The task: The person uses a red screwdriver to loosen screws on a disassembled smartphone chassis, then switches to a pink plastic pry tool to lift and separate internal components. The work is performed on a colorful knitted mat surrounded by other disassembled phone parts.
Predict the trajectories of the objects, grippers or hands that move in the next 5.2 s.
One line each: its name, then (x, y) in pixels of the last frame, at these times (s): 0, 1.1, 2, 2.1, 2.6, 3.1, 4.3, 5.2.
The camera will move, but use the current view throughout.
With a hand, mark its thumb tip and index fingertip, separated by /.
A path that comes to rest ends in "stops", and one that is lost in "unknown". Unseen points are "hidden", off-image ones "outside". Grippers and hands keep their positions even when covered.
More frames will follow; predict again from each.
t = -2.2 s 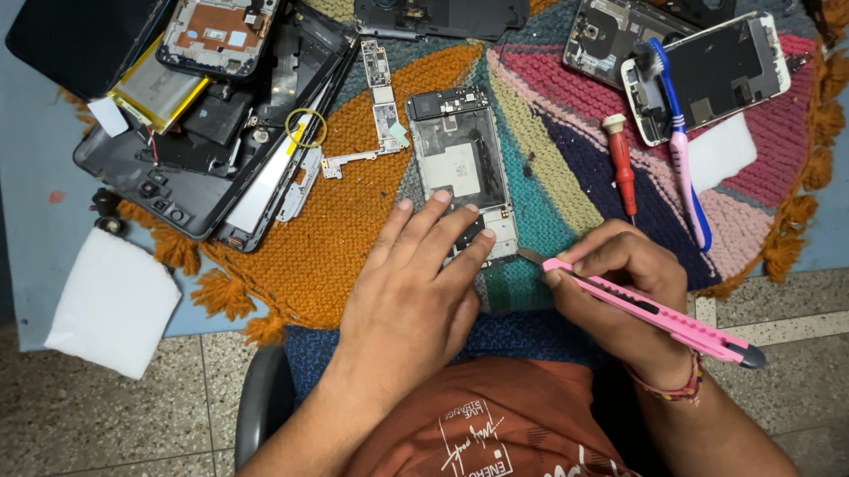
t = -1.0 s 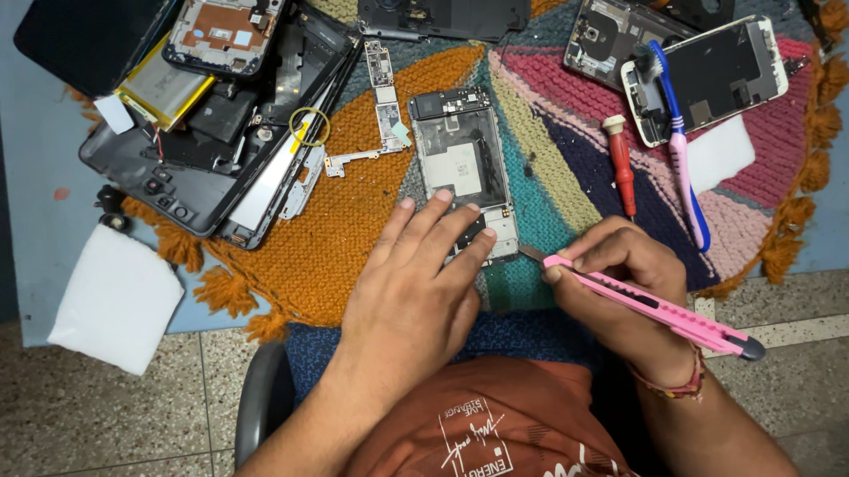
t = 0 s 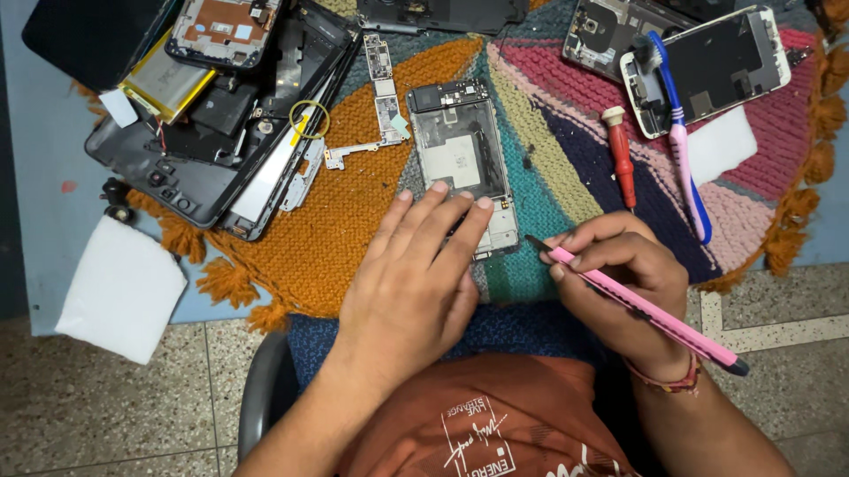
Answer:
pink utility knife: (638, 303) (619, 307) (615, 306) (615, 306) (625, 302) (621, 307) (627, 302) (622, 300)
open silver smartphone chassis: (462, 170) (462, 170) (462, 170) (462, 170) (462, 170) (462, 170) (481, 179) (483, 176)
left hand: (464, 276)/(484, 201) (475, 283)/(480, 254) (455, 201)/(450, 187) (452, 195)/(449, 181) (429, 263)/(430, 232) (443, 282)/(448, 255) (485, 319)/(493, 288) (462, 266)/(463, 223)
right hand: (557, 272)/(575, 266) (542, 267)/(553, 260) (540, 264)/(552, 254) (541, 263)/(551, 254) (542, 265)/(556, 257) (541, 272)/(554, 263) (543, 260)/(559, 253) (540, 260)/(558, 251)

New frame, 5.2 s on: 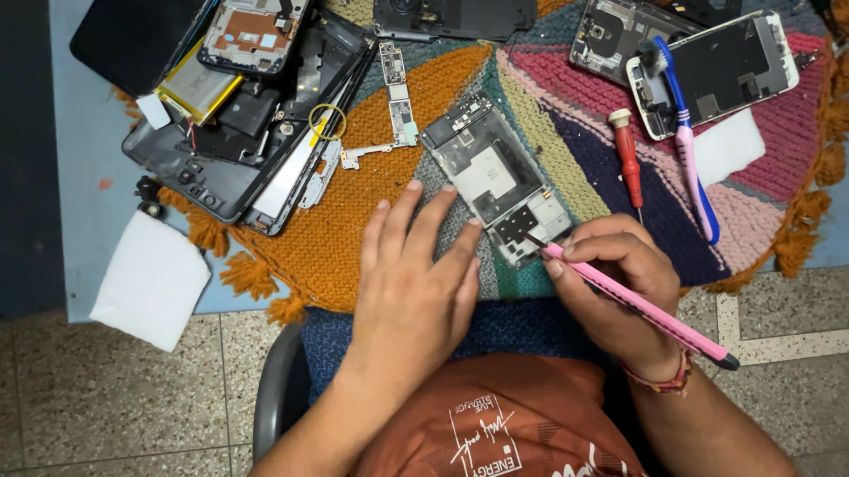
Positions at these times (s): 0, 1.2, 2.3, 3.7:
pink utility knife: (634, 301) (637, 300) (633, 304) (583, 317)
open silver smartphone chassis: (495, 180) (511, 174) (503, 178) (511, 167)
left hand: (474, 266)/(475, 224) (502, 208)/(499, 191) (485, 292)/(483, 248) (455, 231)/(451, 207)

